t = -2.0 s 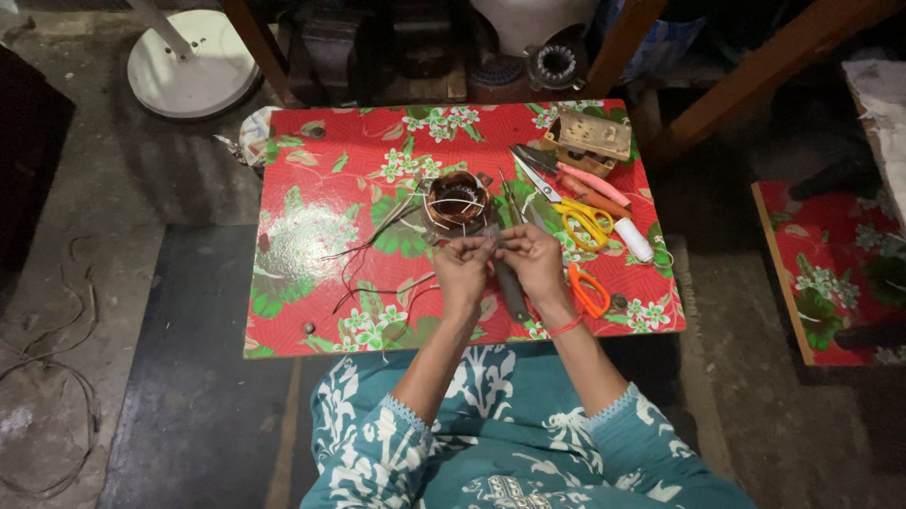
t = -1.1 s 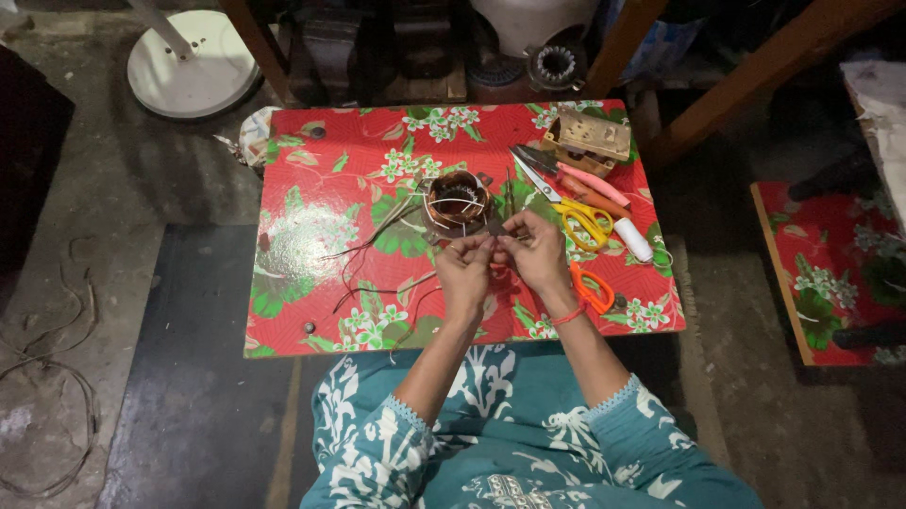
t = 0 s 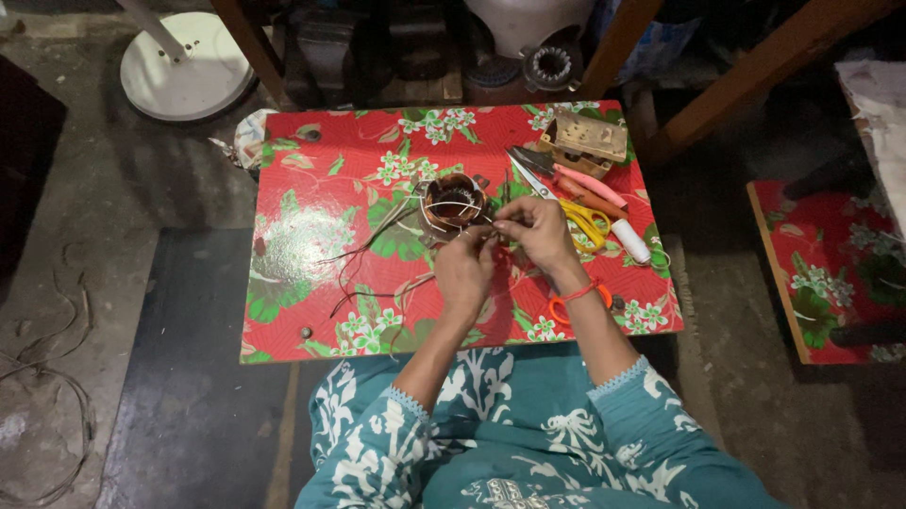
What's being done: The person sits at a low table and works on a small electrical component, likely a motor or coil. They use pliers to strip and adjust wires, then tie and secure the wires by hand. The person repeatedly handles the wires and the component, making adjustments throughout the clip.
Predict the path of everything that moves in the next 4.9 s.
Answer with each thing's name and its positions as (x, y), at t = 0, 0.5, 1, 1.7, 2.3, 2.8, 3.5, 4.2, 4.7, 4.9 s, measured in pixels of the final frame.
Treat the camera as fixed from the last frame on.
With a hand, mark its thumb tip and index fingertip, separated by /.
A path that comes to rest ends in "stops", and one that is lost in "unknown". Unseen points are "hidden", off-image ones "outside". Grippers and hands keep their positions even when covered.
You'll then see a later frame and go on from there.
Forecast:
right hand: (500, 226)/(499, 218) (503, 225)/(499, 217) (499, 230)/(498, 220) (501, 221)/(503, 216) (499, 213)/(501, 226) (506, 214)/(511, 222) (511, 229)/(500, 217) (503, 223)/(505, 217) (502, 214)/(509, 229) (506, 206)/(507, 229)

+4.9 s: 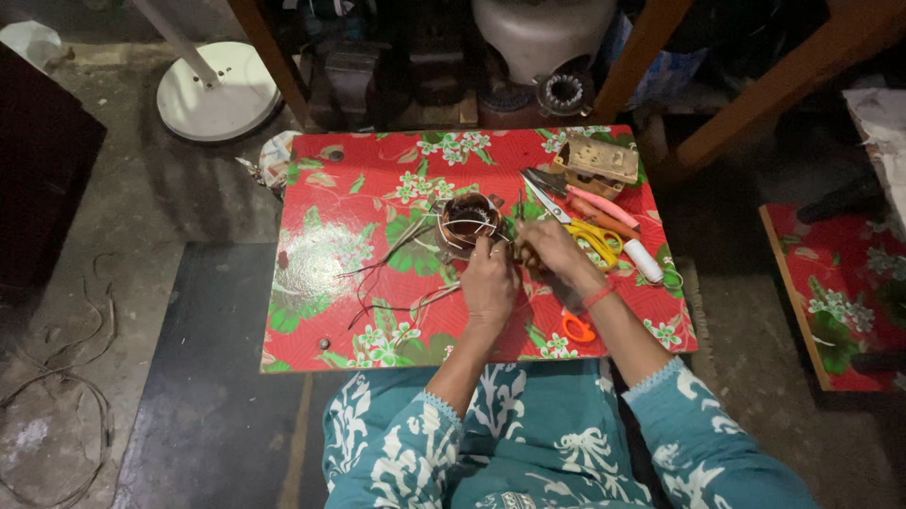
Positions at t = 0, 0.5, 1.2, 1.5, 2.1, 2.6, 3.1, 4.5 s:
small grey sandpaper piece: hidden hidden hidden hidden hidden (524, 251) (511, 238) hidden
left hand: (507, 263)/(504, 246) (509, 261)/(505, 247) (506, 260)/(505, 248) (507, 259)/(505, 252) (505, 259)/(504, 248) (503, 260)/(502, 247) (505, 252)/(502, 244) (504, 235)/(503, 245)
right hand: (520, 225)/(521, 248) (524, 246)/(519, 237) (514, 237)/(522, 236) (511, 235)/(524, 239) (511, 231)/(526, 247) (528, 225)/(523, 228) (515, 235)/(517, 233) (513, 235)/(522, 233)

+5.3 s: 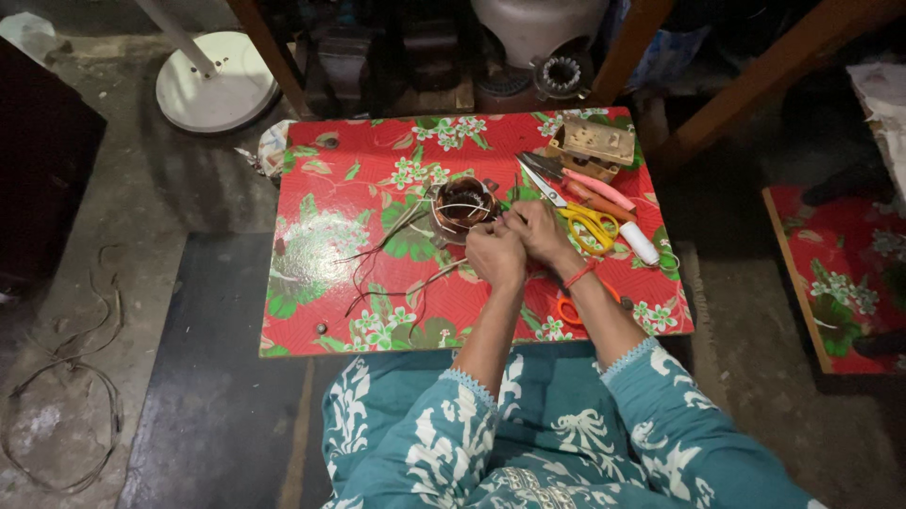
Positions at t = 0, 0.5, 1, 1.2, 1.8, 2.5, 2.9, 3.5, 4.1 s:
left hand: (500, 218)/(498, 229) (500, 215)/(500, 228) (500, 215)/(501, 228) (501, 213)/(502, 228) (505, 216)/(503, 230) (505, 218)/(502, 234) (507, 212)/(503, 232) (504, 234)/(499, 219) (471, 281)/(455, 255)
right hand: (504, 215)/(521, 227) (504, 204)/(520, 221) (507, 213)/(508, 215) (510, 215)/(509, 214) (512, 212)/(519, 212) (508, 216)/(524, 218) (508, 215)/(524, 218) (565, 215)/(533, 221) (518, 231)/(514, 214)

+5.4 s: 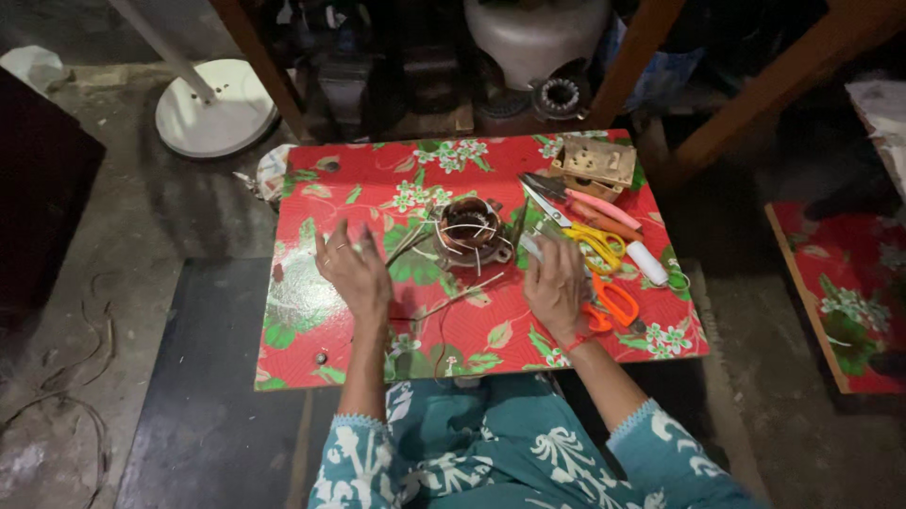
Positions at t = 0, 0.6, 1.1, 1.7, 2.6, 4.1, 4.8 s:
thin flat metal tool: (521, 219) (521, 226) (519, 198) (467, 214) (462, 199) (360, 171) (556, 198)
left hand: (364, 232)/(341, 221) (328, 245)/(342, 259) (332, 245)/(338, 261) (335, 244)/(336, 259) (331, 247)/(336, 262) (296, 263)/(297, 267) (305, 257)/(307, 265)
right hand: (532, 258)/(536, 239) (523, 245)/(512, 227) (525, 210)/(537, 199) (493, 215)/(495, 201) (474, 199)/(483, 182) (375, 156)/(370, 152) (565, 202)/(567, 196)

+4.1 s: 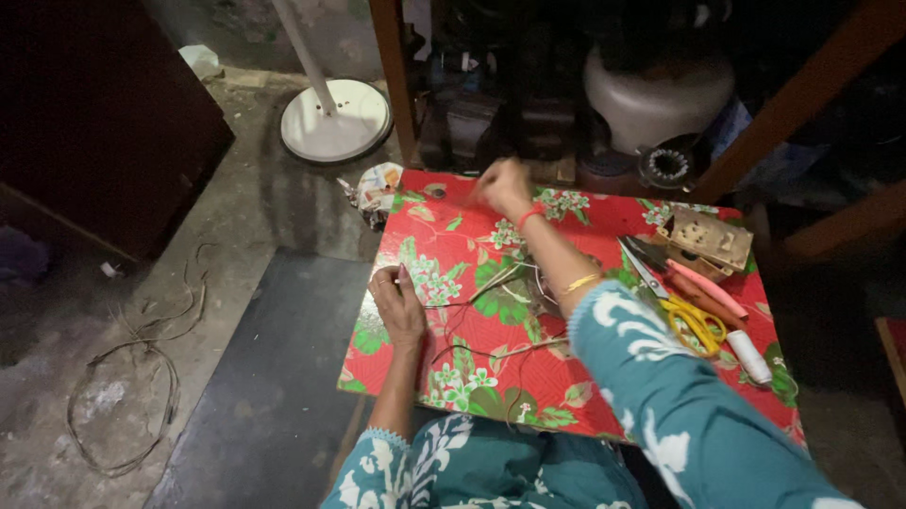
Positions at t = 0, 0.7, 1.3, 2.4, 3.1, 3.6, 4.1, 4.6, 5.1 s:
thin flat metal tool: (476, 194) (675, 261) (666, 301) stops
thin wire with white sleeve: (521, 349) (521, 349) (521, 349) (547, 348) (546, 344) (549, 344) (546, 344) (546, 361) (549, 361)
left hand: (405, 269)/(402, 273) (413, 265)/(411, 272) (499, 300)/(491, 285) (559, 351)/(547, 346) (559, 357)/(556, 343) (563, 356)/(554, 342) (547, 367)/(556, 338) (552, 373)/(552, 349) (557, 390)/(547, 368)
right hand: (490, 182)/(487, 178) (682, 267)/(686, 261) (639, 331)/(647, 310) (623, 323)/(636, 307) (620, 325)/(634, 307) (604, 336)/(616, 316) (574, 345)/(585, 327) (566, 348)/(575, 330) (556, 368)/(559, 373)

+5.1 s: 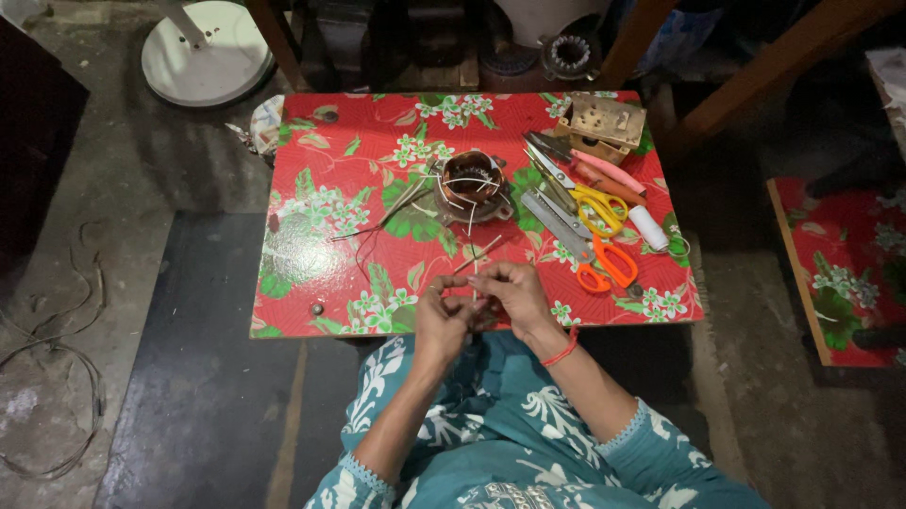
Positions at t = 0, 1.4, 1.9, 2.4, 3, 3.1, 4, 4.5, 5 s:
thin wire with white sleeve: (476, 277) (481, 284) (481, 283) (482, 281) (484, 276) (484, 275) (482, 258) (482, 271) (489, 278)
left hand: (479, 299)/(467, 282) (499, 328)/(493, 339) (498, 328)/(494, 338) (498, 328)/(494, 339) (500, 333)/(495, 341) (501, 332)/(495, 340) (489, 253)/(479, 254) (489, 253)/(482, 256) (504, 305)/(499, 296)
right hand: (476, 280)/(480, 284) (471, 259)/(480, 261) (472, 255)/(481, 257) (473, 253)/(480, 255) (482, 226)/(476, 235) (482, 225)/(475, 232) (483, 230)/(482, 231) (487, 235)/(484, 235) (491, 278)/(489, 278)

